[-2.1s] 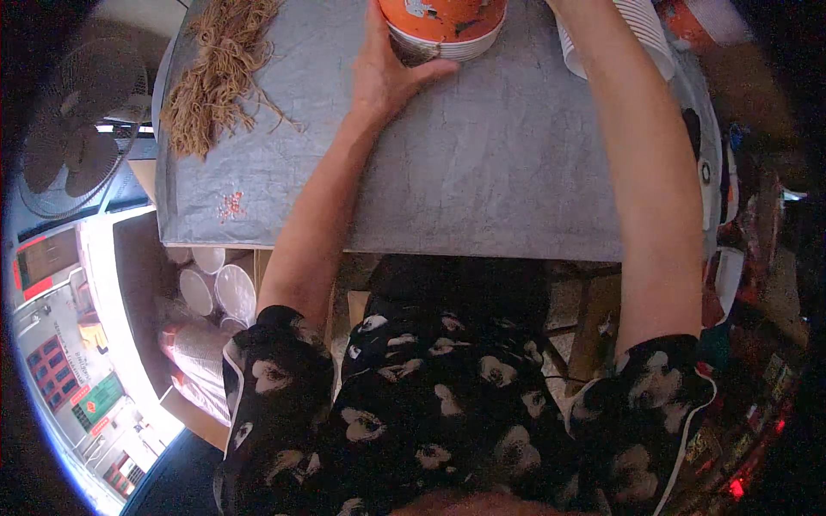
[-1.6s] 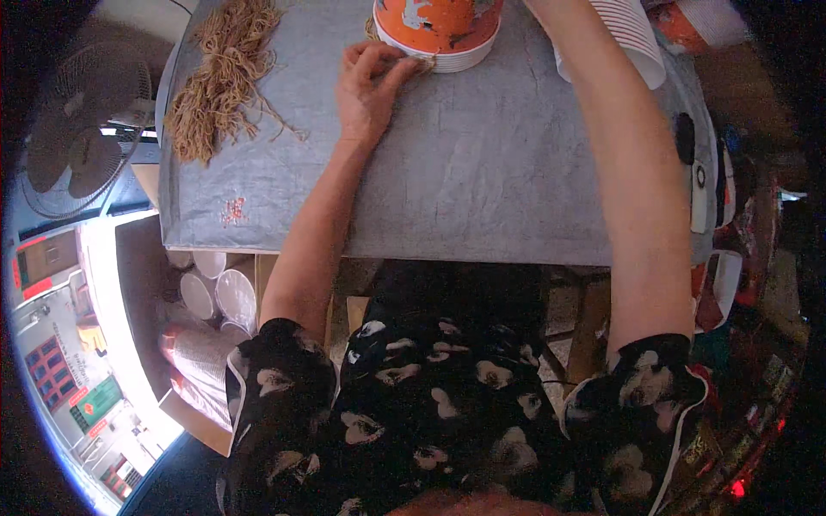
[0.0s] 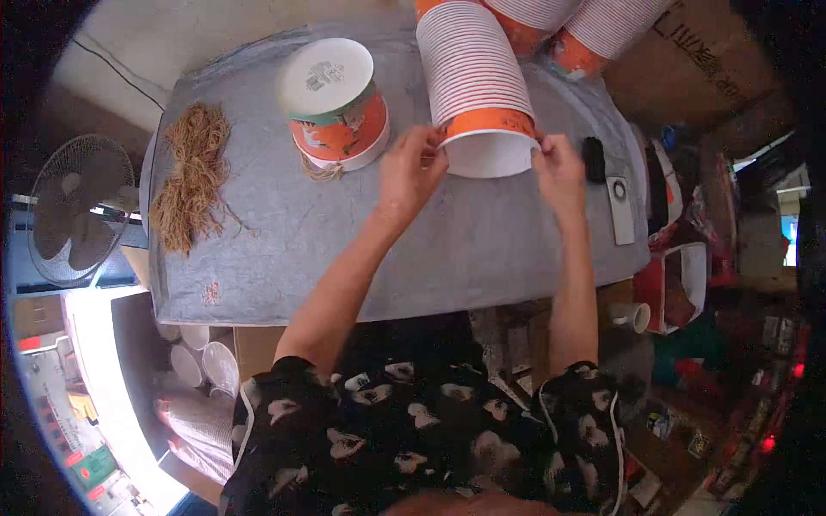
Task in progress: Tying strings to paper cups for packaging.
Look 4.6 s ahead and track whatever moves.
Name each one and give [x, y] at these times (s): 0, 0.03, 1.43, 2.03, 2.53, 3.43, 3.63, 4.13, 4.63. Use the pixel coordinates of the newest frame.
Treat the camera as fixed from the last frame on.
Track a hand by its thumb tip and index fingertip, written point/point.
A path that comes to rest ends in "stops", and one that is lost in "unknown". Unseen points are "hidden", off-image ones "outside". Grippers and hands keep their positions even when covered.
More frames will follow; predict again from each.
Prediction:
orange paper cup with white interior: [489, 144] [487, 148] [310, 253] stops
piece of jute twine: hidden hidden [226, 201] [244, 231] [284, 274] [278, 267] [281, 265] [445, 347] [363, 304]
left hand: [443, 146]/[437, 137] [440, 150]/[434, 140] [237, 208]/[230, 206] [267, 251]/[272, 252] [304, 300]/[300, 295] [321, 302]/[327, 293] [322, 296]/[328, 292] [298, 300]/[299, 296] [313, 313]/[317, 298]
right hand: [535, 147]/[544, 146] [535, 152]/[544, 150] [378, 292]/[384, 286] [336, 292]/[329, 285] [310, 286]/[311, 287] [338, 314]/[339, 309] [348, 307]/[348, 304] [502, 345]/[499, 338] [371, 301]/[372, 299]

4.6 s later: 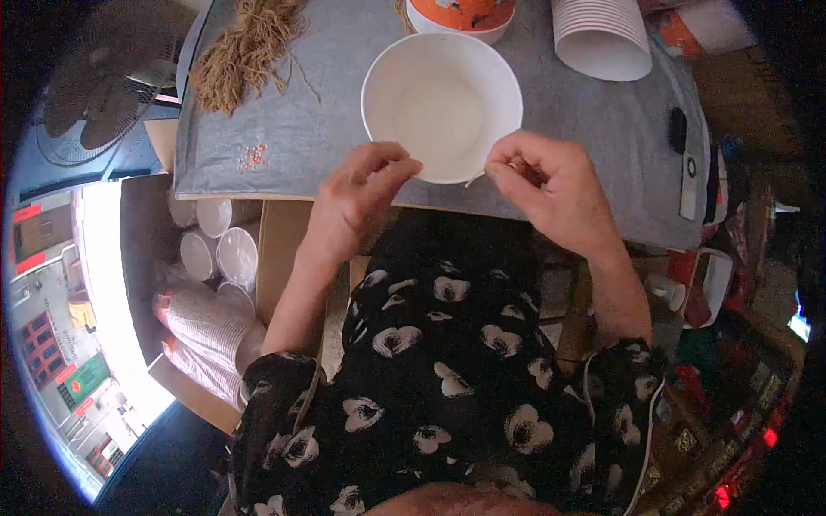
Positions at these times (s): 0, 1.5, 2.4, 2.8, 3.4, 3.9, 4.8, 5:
orange paper cup with white interior: [441, 107] [467, 101] [461, 85] [443, 73] stops
piece of jute twine: [483, 173] [463, 166] [472, 156] [488, 161] [516, 142] [520, 151] [514, 140] [513, 142]
left hand: [396, 183]/[413, 162] [434, 179]/[454, 164] [448, 162]/[476, 144] [416, 140]/[444, 123] [506, 128]/[499, 155] [501, 127]/[496, 149] [495, 139]/[495, 151] [493, 142]/[493, 153]
right hand: [495, 170]/[497, 169] [478, 163]/[479, 162] [475, 158]/[477, 150] [512, 191]/[513, 191] [546, 141]/[533, 159] [551, 134]/[535, 153] [537, 144]/[532, 138] [538, 140]/[527, 144]

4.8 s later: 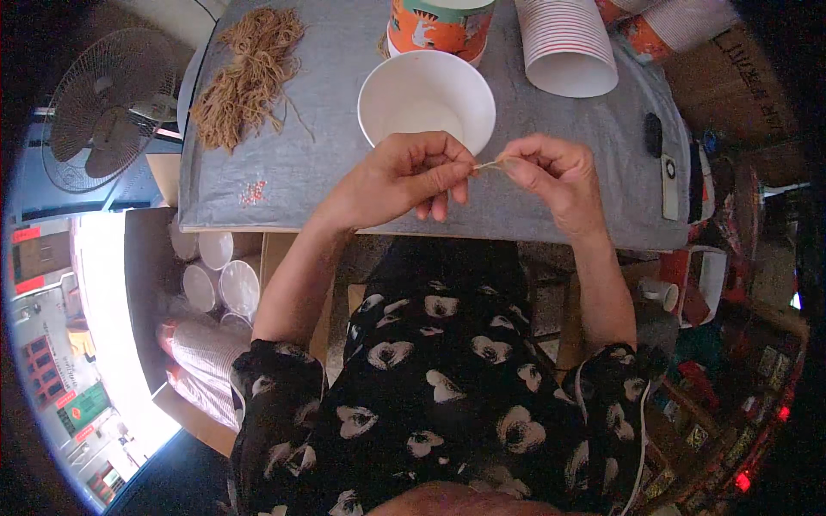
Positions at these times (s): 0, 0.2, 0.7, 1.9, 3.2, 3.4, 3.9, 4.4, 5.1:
piece of jute twine: [487, 165] [486, 168] [484, 174] [468, 167] [451, 165] [450, 157] [452, 161] [454, 159] [461, 161]
left hand: [468, 167]/[470, 177] [467, 169]/[469, 179] [468, 173]/[467, 184] [454, 182]/[457, 171] [440, 173]/[438, 165] [435, 160]/[435, 151] [442, 167]/[443, 161] [443, 159]/[446, 157] [450, 171]/[454, 167]
right hand: [508, 167]/[504, 162] [508, 164]/[500, 168] [505, 167]/[496, 177] [480, 157]/[473, 162] [464, 157]/[459, 164] [476, 157]/[471, 145] [463, 170]/[460, 158] [463, 170]/[464, 168] [479, 152]/[469, 159]

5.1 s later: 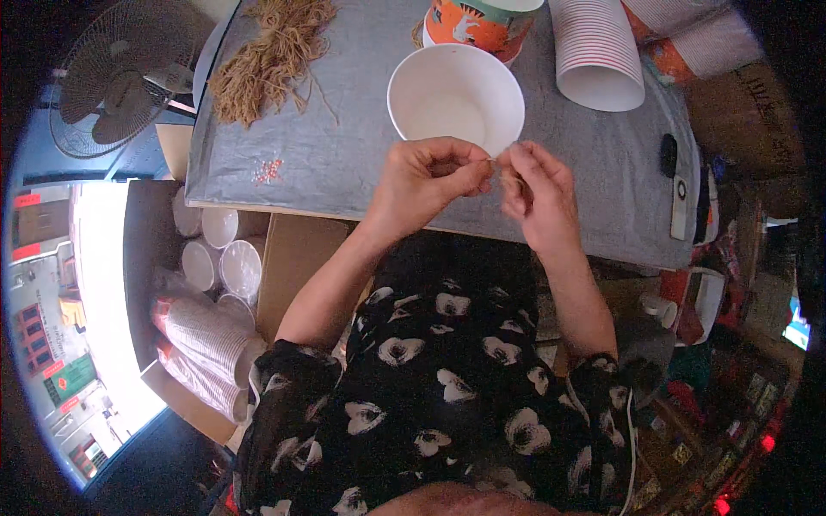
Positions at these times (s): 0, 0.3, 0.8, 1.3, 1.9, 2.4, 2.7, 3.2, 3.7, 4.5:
piece of jute twine: [494, 160] [488, 162] [489, 167] [491, 169] [489, 161] [495, 156] [500, 158] [505, 156] [510, 190] [562, 131]
left hand: [482, 169]/[485, 165] [481, 171]/[481, 165] [482, 173]/[478, 166] [478, 169]/[475, 162] [477, 162]/[488, 159] [485, 155]/[493, 164] [484, 158]/[495, 163] [490, 166]/[502, 155] [485, 195]/[486, 185] [527, 218]/[519, 184]
right hand: [514, 153]/[502, 159] [500, 162]/[488, 160] [495, 169]/[491, 167] [504, 161]/[491, 163] [504, 158]/[495, 160] [508, 151]/[502, 150] [513, 147]/[508, 144] [519, 144]/[513, 140] [529, 200]/[531, 201] [612, 161]/[590, 155]

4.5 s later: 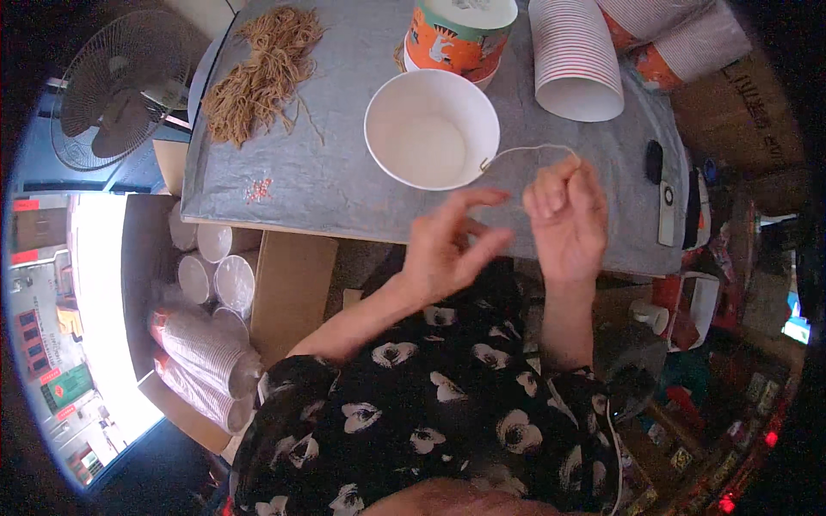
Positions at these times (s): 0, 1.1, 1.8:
piece of jute twine: [532, 147] [484, 198] [491, 96]
left hand: [501, 233]/[493, 200] [460, 238]/[459, 232] [427, 205]/[432, 184]
right hand: [582, 174]/[559, 170] [501, 226]/[492, 206] [505, 86]/[494, 78]

